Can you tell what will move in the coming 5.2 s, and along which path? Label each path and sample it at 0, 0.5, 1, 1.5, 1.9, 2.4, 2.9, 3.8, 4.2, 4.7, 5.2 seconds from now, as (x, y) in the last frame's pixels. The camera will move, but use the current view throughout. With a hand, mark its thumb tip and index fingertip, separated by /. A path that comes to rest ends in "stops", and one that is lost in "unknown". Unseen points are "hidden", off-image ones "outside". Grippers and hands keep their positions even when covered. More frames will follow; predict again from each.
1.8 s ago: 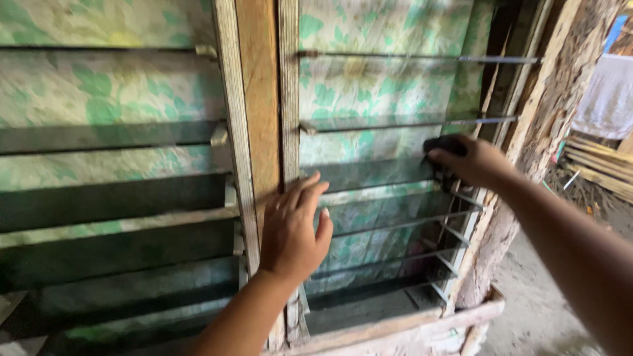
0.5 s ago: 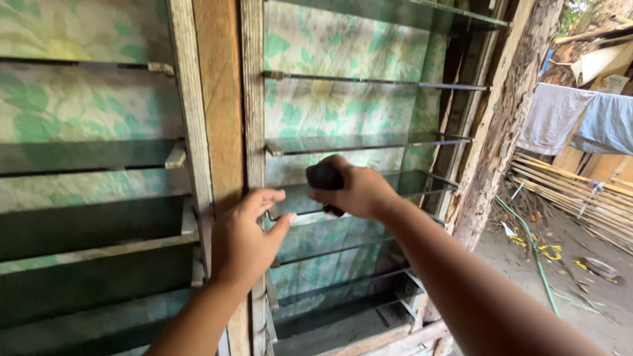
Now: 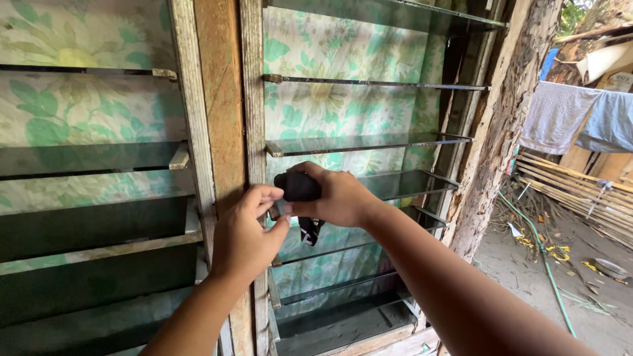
black cloth rag: (300, 192) (299, 194) (301, 194) (299, 188) (292, 175) (289, 175) (316, 188) (369, 167) (407, 162) (424, 163) (401, 184)
left hand: (289, 217)/(279, 192) (284, 219)/(278, 190) (295, 217)/(280, 179) (301, 205)/(276, 168) (300, 208)/(277, 178) (296, 217)/(288, 205) (298, 217)/(286, 198) (292, 219)/(286, 206) (293, 219)/(287, 205) (300, 218)/(287, 206) (300, 217)/(287, 205)
right hand: (288, 213)/(293, 174) (311, 210)/(301, 173) (303, 209)/(297, 173) (300, 211)/(296, 183) (293, 200)/(298, 183) (290, 201)/(296, 186) (311, 192)/(307, 162) (360, 174)/(367, 153) (399, 169)/(406, 150) (413, 168)/(428, 154) (385, 182)/(400, 164)

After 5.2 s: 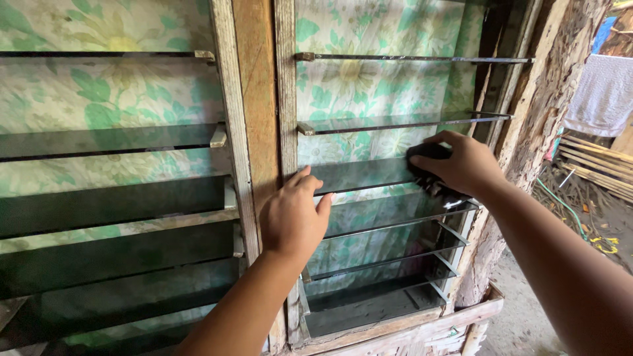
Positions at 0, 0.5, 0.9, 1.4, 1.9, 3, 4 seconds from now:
black cloth rag: (431, 166) (376, 212) (350, 249) (334, 259) (303, 271) (212, 269) (194, 245)
left hand: (330, 196)/(317, 185) (386, 223)/(354, 176) (330, 201)/(320, 210) (316, 222)/(319, 218) (283, 216)/(309, 225) (176, 238)/(182, 232) (231, 229)/(232, 220)
right hand: (415, 164)/(431, 146) (399, 147)/(385, 177) (352, 231)/(332, 207) (341, 215)/(329, 211) (323, 243)/(304, 238) (222, 246)/(244, 242) (314, 203)/(308, 198)

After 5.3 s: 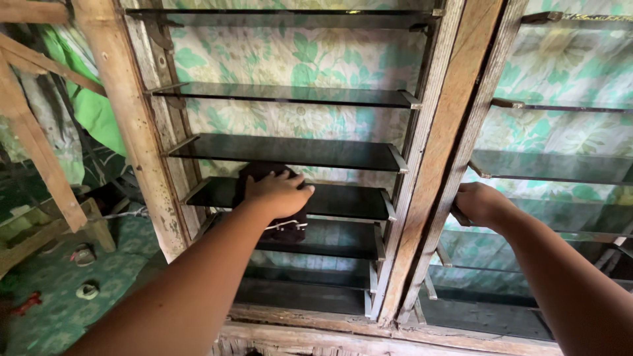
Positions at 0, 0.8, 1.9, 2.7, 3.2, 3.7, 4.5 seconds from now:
black cloth rag: (271, 198) (220, 197) (227, 200) (348, 211) (331, 205) (239, 199) (245, 201)
left hand: (311, 188)/(301, 174) (250, 184)/(248, 170) (245, 184)/(245, 175) (381, 199)/(381, 199) (357, 194)/(354, 187) (270, 186)/(259, 173) (262, 189)/(256, 192)

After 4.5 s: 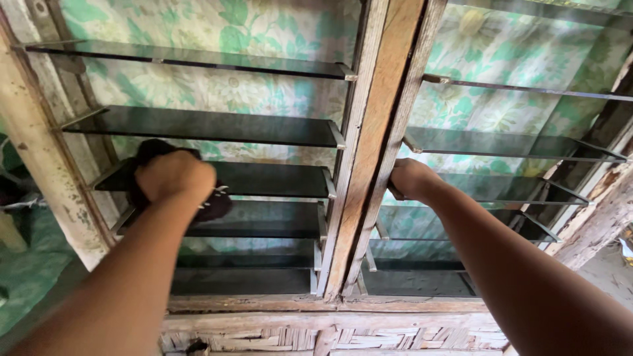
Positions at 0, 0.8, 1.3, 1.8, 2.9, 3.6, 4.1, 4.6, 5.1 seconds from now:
black cloth rag: (176, 182) (301, 193) (297, 179) (286, 175) (147, 169) (293, 181) stops
left hand: (196, 169)/(189, 172) (328, 202)/(318, 165) (312, 196)/(322, 167) (281, 189)/(299, 171) (152, 196)/(169, 166) (309, 188)/(311, 174) (307, 186)/(310, 173) (303, 194)/(313, 172) (303, 203)/(315, 167)

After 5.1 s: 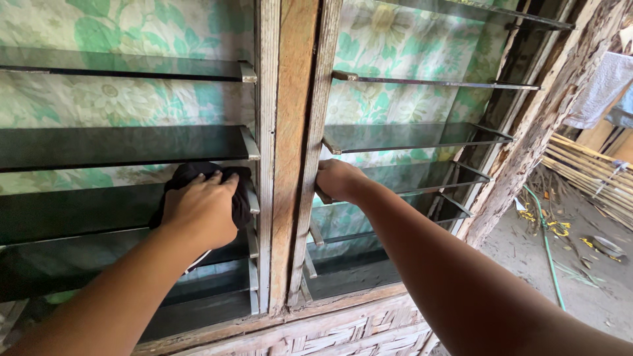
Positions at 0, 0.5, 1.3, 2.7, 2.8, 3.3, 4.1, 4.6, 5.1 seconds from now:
black cloth rag: (203, 198) (206, 197) (209, 199) (217, 195) (215, 199) (192, 207) (30, 217) (35, 220) (44, 233)
left hand: (222, 219)/(231, 175) (227, 213)/(234, 175) (229, 206)/(227, 195) (220, 218)/(229, 186) (217, 224)/(228, 187) (185, 241)/(201, 196) (33, 234)/(35, 199) (43, 250)/(35, 213) (68, 237)/(55, 204)

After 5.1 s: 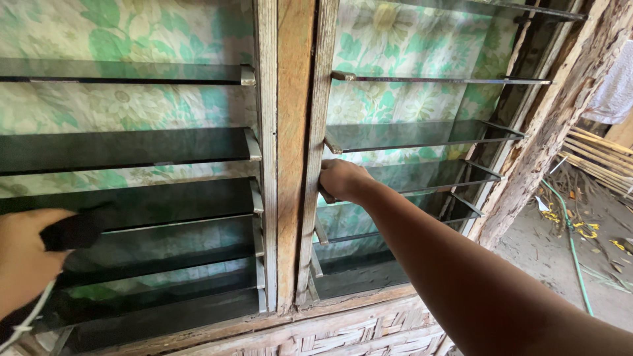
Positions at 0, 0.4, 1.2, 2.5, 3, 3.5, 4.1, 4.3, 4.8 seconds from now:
black cloth rag: (67, 233) (176, 213) (166, 227) (192, 196) (176, 206) (192, 262) (217, 233) (215, 227) (222, 224)
left hand: (89, 237)/(77, 206) (182, 180)/(189, 189) (188, 196)/(159, 184) (216, 220)/(208, 181) (199, 221)/(188, 202) (210, 269)/(198, 247) (236, 239)/(223, 228) (257, 251)/(241, 222) (251, 236)/(244, 218)

